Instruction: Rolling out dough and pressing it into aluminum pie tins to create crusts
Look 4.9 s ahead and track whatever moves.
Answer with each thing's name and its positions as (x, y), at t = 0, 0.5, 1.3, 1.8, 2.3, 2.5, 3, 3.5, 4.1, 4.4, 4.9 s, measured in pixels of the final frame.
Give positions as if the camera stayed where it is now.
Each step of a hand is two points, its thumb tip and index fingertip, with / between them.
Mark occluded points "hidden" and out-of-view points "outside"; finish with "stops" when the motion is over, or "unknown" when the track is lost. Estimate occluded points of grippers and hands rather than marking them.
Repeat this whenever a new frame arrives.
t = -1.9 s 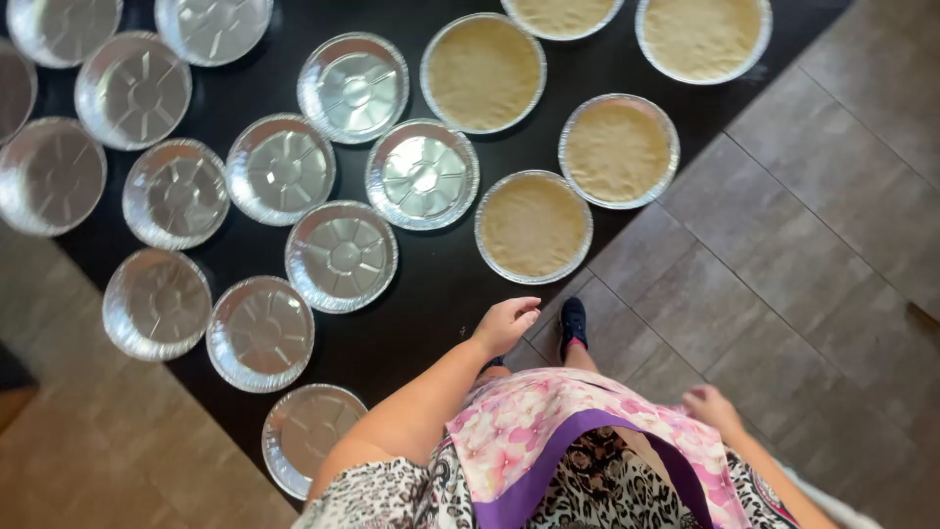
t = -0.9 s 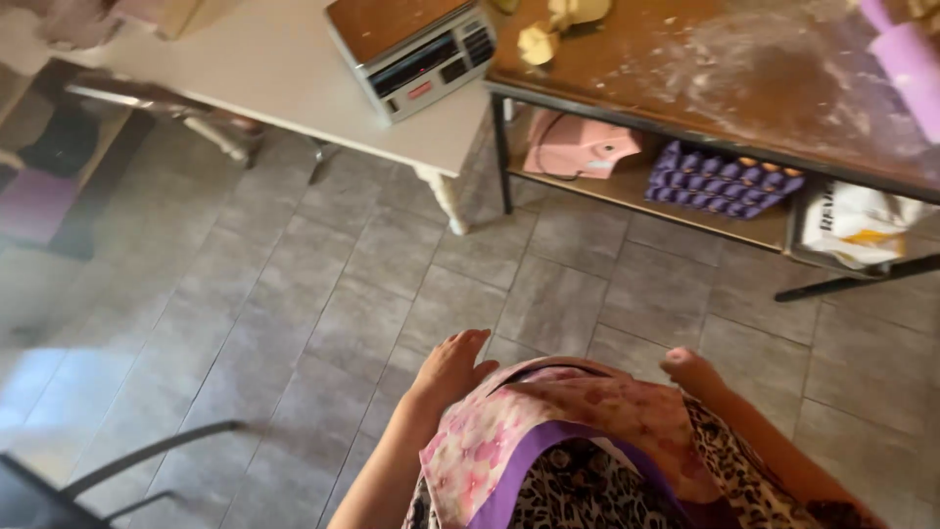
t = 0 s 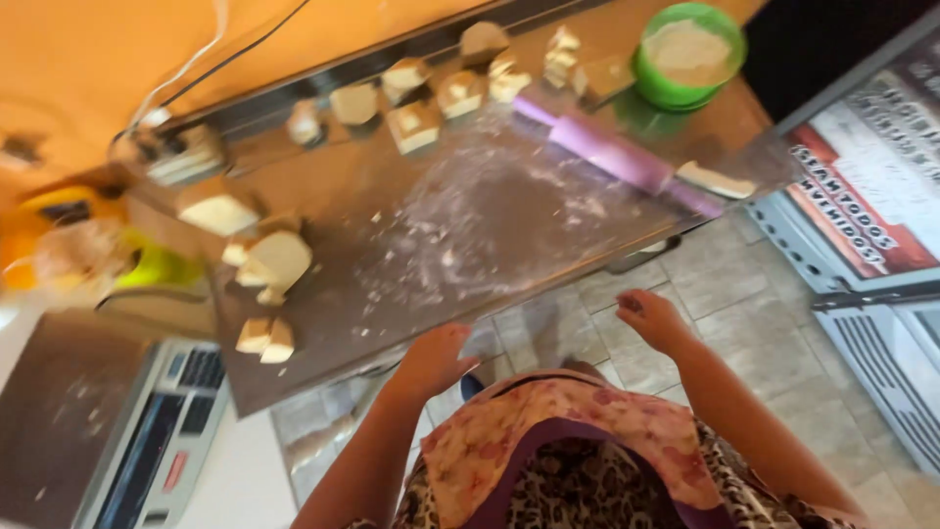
piece of pale dough: (413, 126) (413, 126) (413, 126) (413, 126) (453, 155) (489, 179) (483, 225) (468, 216) hidden hidden hidden
left hand: (476, 360)/(470, 333) (515, 282)/(499, 258) (470, 257)/(459, 239) (420, 163)/(381, 121) (457, 178)/(422, 135) (508, 210)/(466, 169) (464, 241)/(449, 219) (454, 198)/(447, 183) (529, 233)/(523, 216) (501, 206)/(488, 187) (524, 226)/(521, 221)
right hand: (615, 312)/(619, 299) (673, 62)/(672, 58) (517, 219)/(515, 182) (484, 250)/(475, 205) (521, 202)/(528, 166) (482, 204)/(473, 159) (482, 237)/(462, 208) (467, 226)/(464, 209) (576, 222)/(586, 183) stops

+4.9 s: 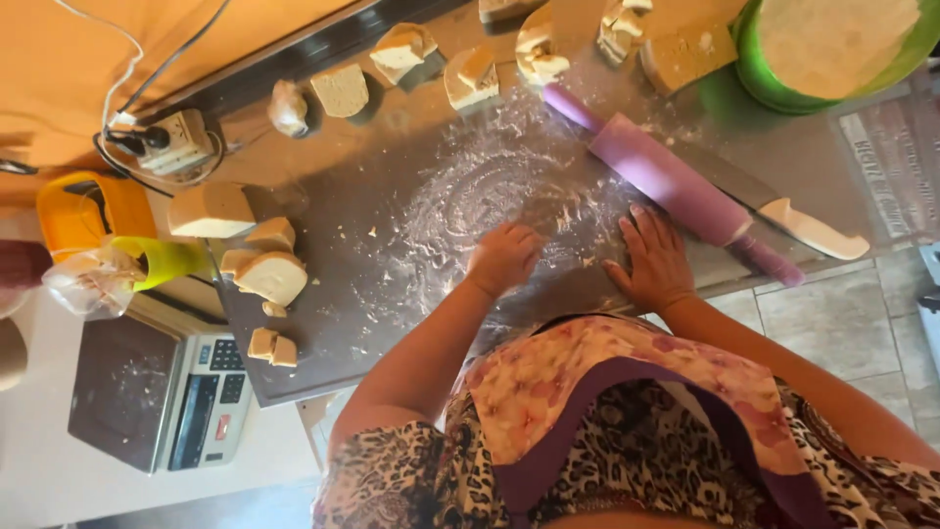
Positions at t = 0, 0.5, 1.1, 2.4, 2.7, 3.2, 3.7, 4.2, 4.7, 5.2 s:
piece of pale dough: hidden hidden (491, 200) hidden hidden (494, 236) (483, 233) (472, 229) stops
left hand: (541, 251)/(538, 245) (542, 245)/(532, 222) (510, 213)/(484, 173) (502, 178)/(463, 156) (543, 218)/(535, 217) (498, 215)/(489, 197) (514, 209)/(483, 191) (517, 199)/(518, 201) (546, 223)/(531, 225) (531, 215)/(516, 219)

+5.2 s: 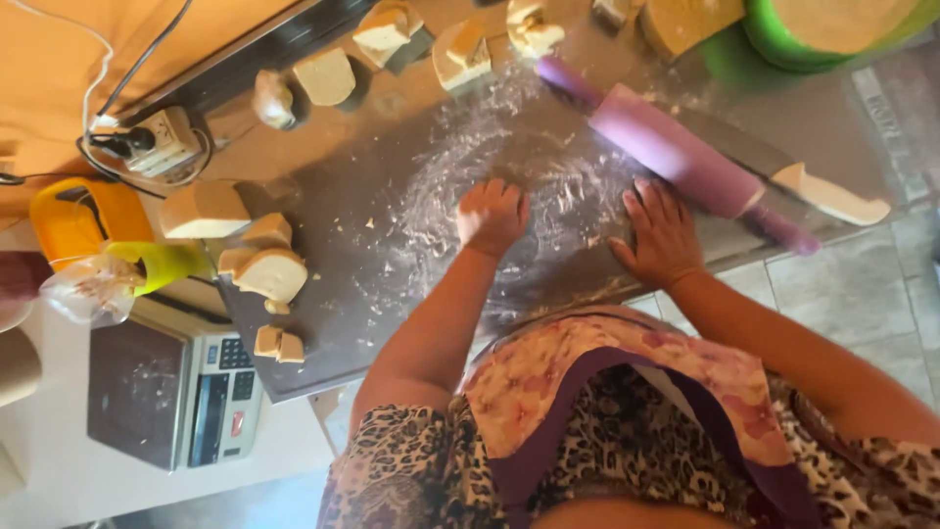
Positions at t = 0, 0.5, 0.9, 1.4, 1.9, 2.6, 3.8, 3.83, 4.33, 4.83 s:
piece of pale dough: (467, 223) (467, 226) (472, 227) (477, 228) (469, 212) (487, 238) (518, 218) (518, 218) (511, 213) (505, 209)
left hand: (527, 197)/(512, 203) (543, 229)/(500, 184) (520, 150)/(456, 130) (548, 215)/(496, 182) (547, 207)/(495, 173) (455, 213)/(461, 177) (528, 204)/(513, 172) (538, 204)/(519, 172) (538, 189)/(520, 139) (512, 240)/(491, 177)
right hand: (610, 243)/(627, 192) (607, 243)/(624, 191) (611, 239)/(627, 191) (610, 240)/(625, 191) (608, 241)/(625, 191) (483, 216)/(477, 194) (499, 218)/(495, 185) (522, 205)/(517, 175) (820, 17)/(806, 3) unknown

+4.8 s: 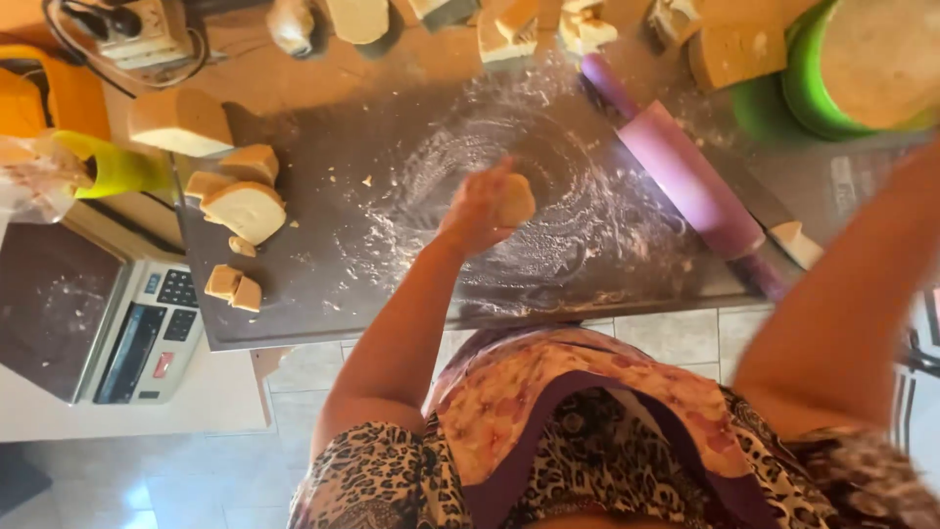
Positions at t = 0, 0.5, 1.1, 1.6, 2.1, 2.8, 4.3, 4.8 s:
piece of pale dough: (513, 200) (527, 204) (521, 204) (522, 212) stops
purple rolling pin: (690, 181) (690, 181) (690, 181) (687, 179) (622, 185) (541, 192) (563, 232) (553, 201)
left hand: (511, 234)/(506, 163) (531, 224)/(519, 153) (513, 137)/(505, 111) (565, 199)/(546, 145) (452, 164)/(455, 100) (431, 202)/(427, 207) (458, 214)/(459, 193) (452, 198)/(448, 204)

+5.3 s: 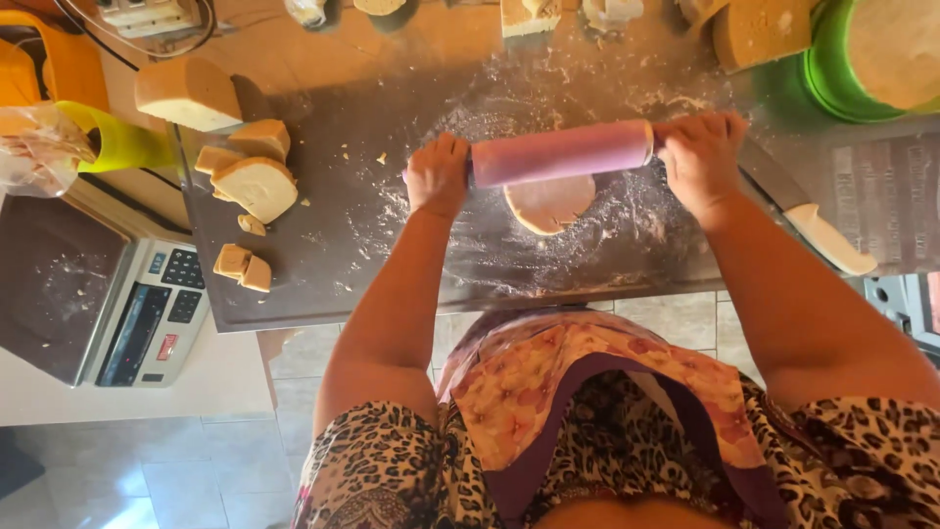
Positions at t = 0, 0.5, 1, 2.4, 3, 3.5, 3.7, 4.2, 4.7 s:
piece of pale dough: (549, 191) (549, 191) (549, 155) (563, 173) (563, 173) (553, 167) (548, 161) (569, 184) (569, 184)
purple rolling pin: (561, 153) (601, 180) (718, 156) (572, 175) (573, 216) (727, 128) (703, 148) (570, 221) (568, 227)
left hand: (460, 153)/(460, 156) (498, 217)/(498, 186) (539, 208)/(534, 136) (468, 172)/(462, 173) (471, 221)/(471, 211) (558, 234)/(575, 186) (549, 192)/(525, 121) (474, 196)/(476, 181) (473, 199)/(467, 201)
right hand: (661, 145)/(670, 148) (701, 211)/(704, 210) (777, 244)/(768, 235) (678, 170)/(670, 167) (686, 218)/(669, 204) (804, 220)/(803, 234) (771, 241)/(766, 243) (663, 247)/(663, 233) (664, 245)/(657, 232)

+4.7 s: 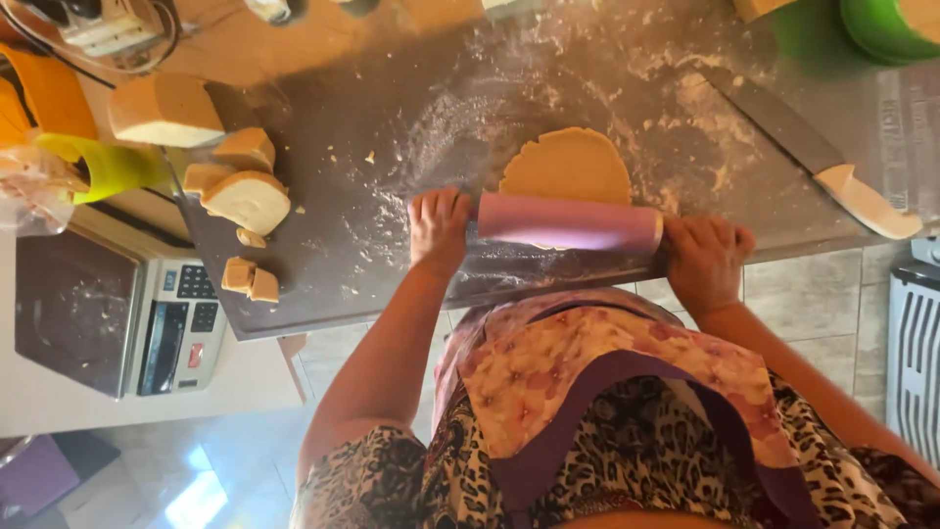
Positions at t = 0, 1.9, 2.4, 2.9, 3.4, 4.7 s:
piece of pale dough: (566, 184) (623, 204) (447, 501) outside outside outside
purple rolling pin: (570, 223) (716, 129) (716, 129) hidden hidden hidden
left hand: (468, 203)/(462, 207) (634, 250)/(649, 223) (444, 439)/(404, 453) outside outside outside
right hand: (674, 235)/(666, 222) (687, 192)/(629, 180) outside/(446, 516) outside outside outside

